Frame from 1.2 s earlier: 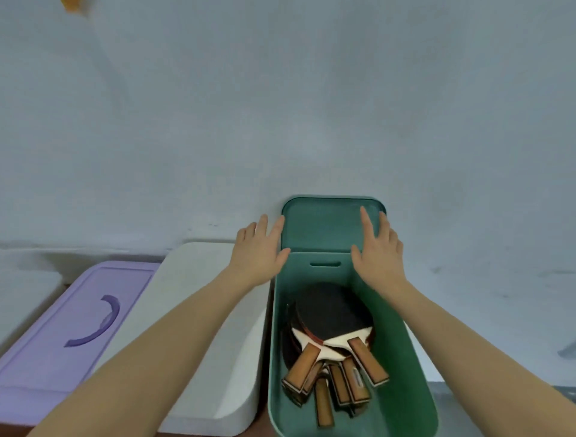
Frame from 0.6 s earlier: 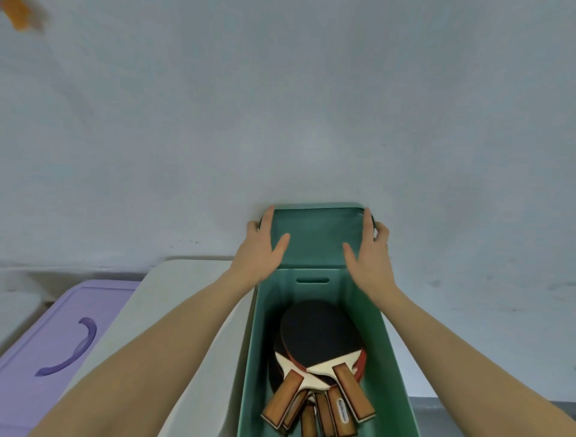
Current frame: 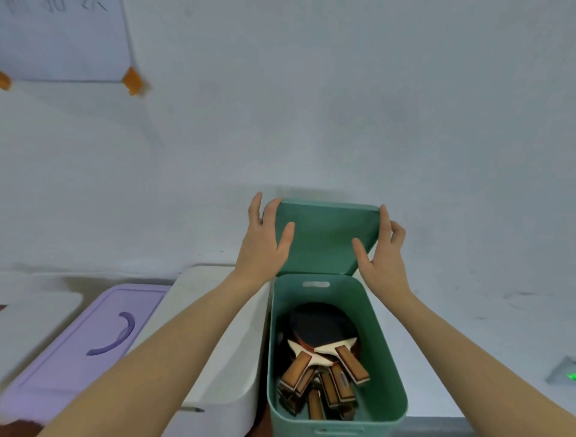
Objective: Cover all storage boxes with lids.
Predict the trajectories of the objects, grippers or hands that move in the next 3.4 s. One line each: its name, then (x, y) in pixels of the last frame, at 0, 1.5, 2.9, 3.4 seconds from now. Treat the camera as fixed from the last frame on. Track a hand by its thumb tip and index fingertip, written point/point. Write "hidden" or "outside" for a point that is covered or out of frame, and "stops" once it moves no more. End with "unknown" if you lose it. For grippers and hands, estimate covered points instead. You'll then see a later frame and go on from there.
green storage box lid: (324, 237) (324, 344) (324, 340) (325, 347)
left hand: (291, 222)/(279, 197) (292, 412)/(279, 395) (300, 365)/(291, 345) (303, 301)/(293, 283)
right hand: (355, 240)/(384, 206) (365, 423)/(374, 391) (353, 355)/(360, 342) (344, 301)/(351, 283)

